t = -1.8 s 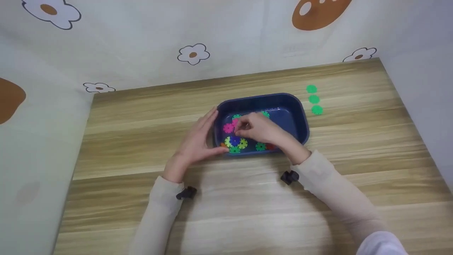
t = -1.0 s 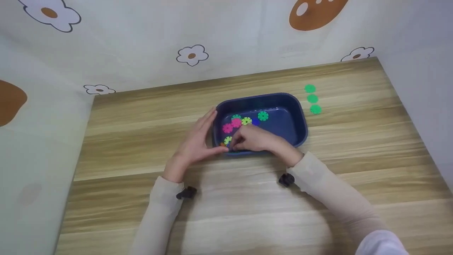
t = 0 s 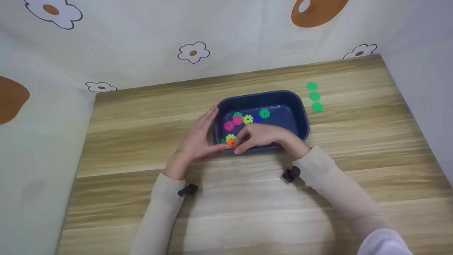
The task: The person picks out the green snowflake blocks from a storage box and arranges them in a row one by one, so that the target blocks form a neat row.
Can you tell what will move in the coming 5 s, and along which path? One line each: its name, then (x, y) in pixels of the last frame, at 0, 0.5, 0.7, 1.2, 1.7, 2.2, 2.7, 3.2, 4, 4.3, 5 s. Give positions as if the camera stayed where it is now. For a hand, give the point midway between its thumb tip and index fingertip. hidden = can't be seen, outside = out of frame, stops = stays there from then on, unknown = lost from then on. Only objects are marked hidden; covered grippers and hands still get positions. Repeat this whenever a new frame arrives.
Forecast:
green snowflake block: hidden (237, 147) (242, 145) (247, 129) (263, 113) (287, 102) (306, 99) (318, 102) (322, 110) (321, 114) (321, 117)
right hand: (231, 153) (235, 150) (237, 143) (244, 127) (263, 112) (287, 101) (307, 100) (321, 103) (324, 111) (323, 114) (324, 117)

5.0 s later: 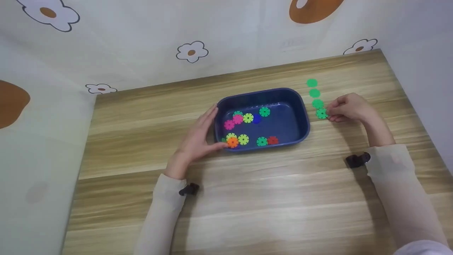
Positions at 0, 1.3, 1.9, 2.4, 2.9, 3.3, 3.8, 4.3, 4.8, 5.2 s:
green snowflake block: (224, 140) (224, 140) (224, 140) (224, 140) (224, 140) (224, 140) (228, 145) (228, 147) (231, 145) (235, 144)
right hand: (324, 114) (303, 95) (261, 106) (238, 125) (227, 141) (225, 145) (228, 149) (228, 150) (230, 147) (234, 143)

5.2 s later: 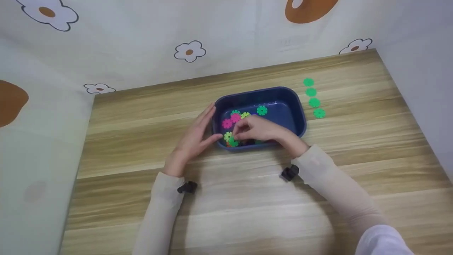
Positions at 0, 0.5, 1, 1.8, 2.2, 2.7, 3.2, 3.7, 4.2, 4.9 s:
green snowflake block: (233, 142) (238, 136) (246, 126) (272, 110) (288, 105) (305, 106) (312, 111) (317, 115) (322, 121) (324, 123)
right hand: (232, 141) (236, 135) (243, 125) (272, 109) (288, 105) (305, 106) (313, 111) (319, 116) (325, 121) (327, 124)

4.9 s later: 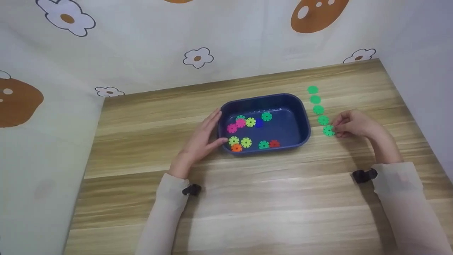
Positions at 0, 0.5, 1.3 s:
right hand: (331, 131) (331, 132) (285, 122)

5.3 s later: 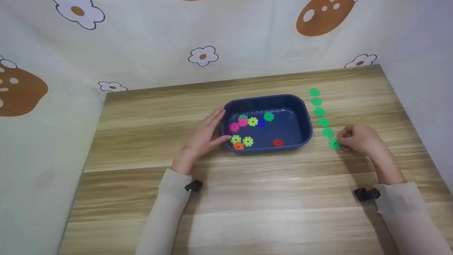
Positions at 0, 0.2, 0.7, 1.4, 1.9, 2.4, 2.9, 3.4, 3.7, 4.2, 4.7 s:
green snowflake block: (243, 117) (243, 117) (243, 117) (243, 117) (243, 117) (244, 122) (246, 127) (247, 133) (252, 124) (278, 89) (309, 68)
pink snowflake block: (243, 122) (243, 122) (243, 122) (243, 122) (243, 122) (242, 134) stops
right hand: (336, 143) (336, 143) (332, 136) (269, 117) (241, 123) (241, 134) (240, 136) (242, 132) (249, 122) (279, 88) (310, 69)

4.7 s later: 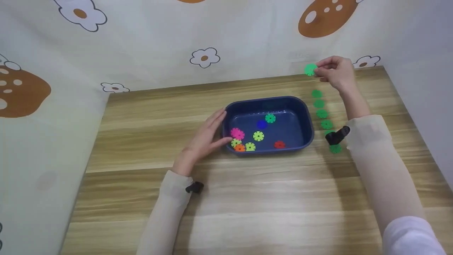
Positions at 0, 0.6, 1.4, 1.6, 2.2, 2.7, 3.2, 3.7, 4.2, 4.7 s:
green snowflake block: (311, 69) (317, 80) (316, 84) stops
green snowflake block: (270, 118) (270, 118) (270, 118) (270, 118) (270, 118) (270, 118) (270, 118) (270, 121) (269, 115) (281, 105)
right hand: (312, 71) (317, 82) (319, 86) (318, 84) (295, 79) (270, 105) (269, 120) (271, 122) (270, 115) (284, 104)

